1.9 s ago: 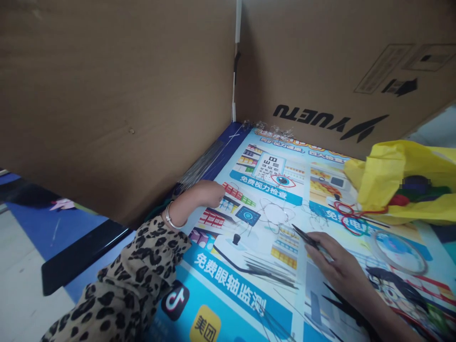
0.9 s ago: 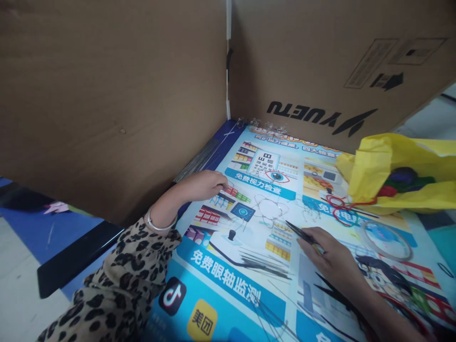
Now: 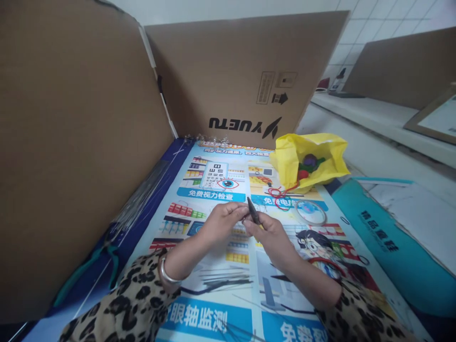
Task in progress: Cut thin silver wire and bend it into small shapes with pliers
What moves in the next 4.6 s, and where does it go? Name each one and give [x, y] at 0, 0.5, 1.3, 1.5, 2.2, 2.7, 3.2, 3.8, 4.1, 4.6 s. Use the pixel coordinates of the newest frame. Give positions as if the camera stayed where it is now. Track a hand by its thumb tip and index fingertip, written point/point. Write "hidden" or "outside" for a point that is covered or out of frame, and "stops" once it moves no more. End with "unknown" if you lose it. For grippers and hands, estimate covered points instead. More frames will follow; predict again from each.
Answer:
yellow-handled needle-nose pliers: [254, 215] [258, 215] [255, 218] [255, 219] [257, 220] [260, 226] [259, 216] [249, 224] stops
thin silver wire strand: [242, 213] [230, 200] [236, 214] [236, 215] [238, 217] [240, 220] [235, 209] [232, 221] stops
left hand: [248, 208]/[254, 218] [229, 189]/[232, 197] [233, 197]/[237, 208] [234, 199]/[237, 211] [236, 201]/[239, 211] [239, 206]/[241, 218] [235, 200]/[237, 211] [242, 207]/[244, 216] [244, 210]/[244, 219] [244, 210]/[243, 220]
right hand: [247, 222]/[249, 228] [254, 218]/[254, 214] [261, 219]/[255, 211] [262, 221]/[255, 213] [260, 221]/[256, 214] [256, 230]/[258, 229] [259, 218]/[259, 215] [261, 223]/[251, 215] stops

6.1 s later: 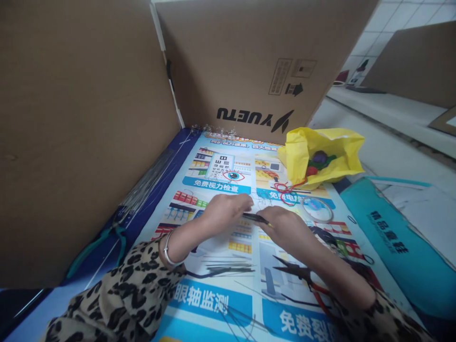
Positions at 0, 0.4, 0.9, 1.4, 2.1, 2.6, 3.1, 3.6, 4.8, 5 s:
yellow-handled needle-nose pliers: [259, 219] [265, 205] [294, 193] [279, 197] [309, 181] [258, 201] [265, 198] stops
thin silver wire strand: [246, 212] [225, 193] [246, 197] [248, 198] [256, 196] [243, 201] [243, 195] [246, 198] stops
left hand: [248, 203]/[251, 209] [225, 188]/[223, 193] [235, 195]/[235, 199] [237, 195]/[236, 200] [237, 194]/[235, 199] [244, 197]/[244, 202] [234, 189]/[233, 192] [224, 199]/[225, 195] [228, 198]/[225, 195] [231, 200]/[230, 190]
right hand: [257, 221]/[258, 222] [260, 207]/[259, 205] [284, 193]/[278, 194] [271, 197]/[267, 200] [293, 186]/[293, 191] [242, 208]/[245, 210] [250, 201]/[253, 204] [252, 198]/[256, 202] stops

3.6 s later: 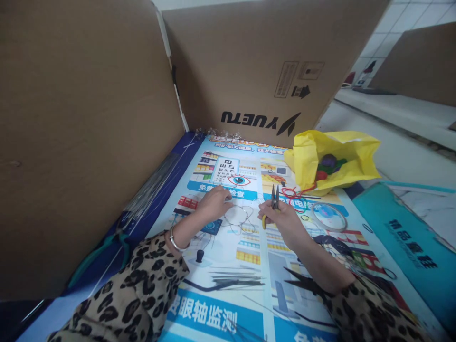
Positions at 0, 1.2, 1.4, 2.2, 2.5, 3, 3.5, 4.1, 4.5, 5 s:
looped silver wire shape: [238, 217] [243, 218] [243, 218] [245, 221] [244, 221] [247, 224] [249, 225] [250, 225] stops
left hand: [230, 204]/[231, 201] [234, 204]/[230, 200] [236, 206]/[236, 195] [238, 206]/[235, 206] [240, 206]/[237, 208] [250, 209]/[241, 209] [253, 212]/[248, 215] [255, 216]/[250, 224] [253, 215]/[246, 221] [253, 213]/[247, 220]
right hand: [260, 205]/[264, 208] [261, 205]/[263, 208] [262, 205]/[264, 208] [261, 206]/[264, 209] [262, 207]/[263, 210] [259, 211]/[261, 213] [261, 210]/[263, 213] [261, 206]/[264, 209] [267, 201]/[266, 203] [270, 209]/[270, 209]

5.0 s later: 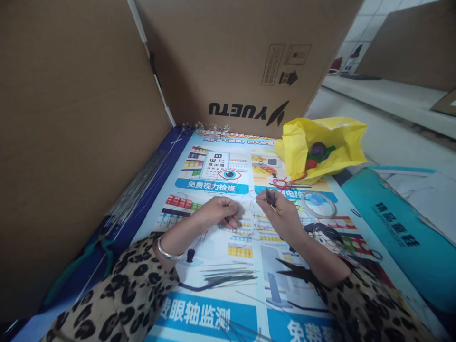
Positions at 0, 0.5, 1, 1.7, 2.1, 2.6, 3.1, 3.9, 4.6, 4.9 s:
yellow-handled needle-nose pliers: [271, 199] [273, 197] [278, 192] [274, 193] [276, 192] [277, 192] [278, 193] [285, 190] [277, 204] [267, 210]
thin silver wire strand: [252, 199] [250, 200] [250, 197] [250, 201] [252, 203] [253, 203] [254, 202] [254, 197] [254, 202] [250, 209]
looped silver wire shape: [243, 218] [243, 216] [244, 206] [244, 209] [246, 210] [247, 210] [247, 209] [245, 206] [248, 218] [249, 222]
left hand: [244, 207]/[238, 215] [242, 206]/[237, 213] [233, 195]/[230, 198] [237, 197]/[234, 202] [235, 198]/[234, 201] [234, 197]/[234, 201] [235, 197]/[233, 201] [234, 196]/[232, 202] [243, 208]/[239, 214] [250, 215]/[244, 222]
right hand: [260, 201]/[261, 202] [261, 198]/[260, 200] [266, 194]/[264, 197] [264, 197]/[265, 202] [266, 196]/[267, 199] [267, 195]/[268, 199] [267, 194]/[267, 198] [271, 194]/[272, 196] [264, 201]/[262, 202] [261, 208]/[254, 210]

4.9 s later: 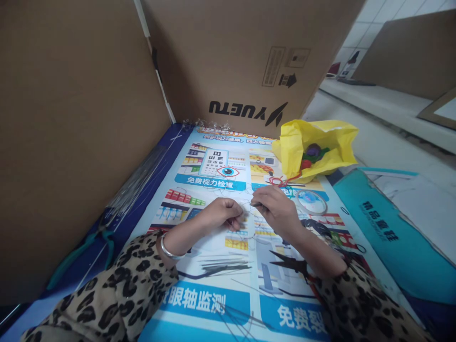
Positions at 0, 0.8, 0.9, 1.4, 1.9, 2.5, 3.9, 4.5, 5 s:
yellow-handled needle-nose pliers: [263, 205] [264, 203] [264, 203] [274, 190] [263, 205] [259, 199] [258, 204] stops
thin silver wire strand: [247, 204] [247, 202] [247, 202] [249, 195] [238, 195] [240, 198] [241, 203] stops
looped silver wire shape: [245, 216] [246, 215] [246, 215] [243, 205] [237, 203] [241, 203] stops
left hand: [246, 210]/[241, 216] [246, 207]/[242, 216] [246, 208]/[242, 216] [236, 200]/[232, 204] [231, 193]/[229, 198] [235, 201]/[236, 204] [239, 206]/[237, 209] stops
right hand: [258, 203]/[251, 205] [253, 202]/[250, 203] [253, 202]/[250, 203] [262, 192]/[260, 195] [252, 205]/[250, 208] [269, 198]/[269, 197] [268, 201]/[270, 203] stops

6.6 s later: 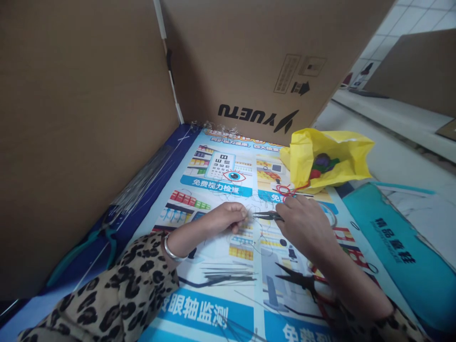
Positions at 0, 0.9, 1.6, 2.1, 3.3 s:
yellow-handled needle-nose pliers: [271, 216] [274, 214] [270, 227] [275, 215] [260, 230]
thin silver wire strand: [250, 214] [254, 216] [255, 226] [258, 225] [249, 229]
looped silver wire shape: [249, 216] [251, 227] [248, 244] [250, 241] [247, 238]
left hand: [249, 215]/[245, 221] [251, 219]/[246, 224] [254, 229]/[248, 233] [257, 229]/[248, 235] [249, 224]/[246, 232]
right hand: [278, 216]/[281, 217] [264, 221]/[258, 220] [268, 243]/[263, 239] [266, 227]/[267, 227] [268, 222]/[264, 224]

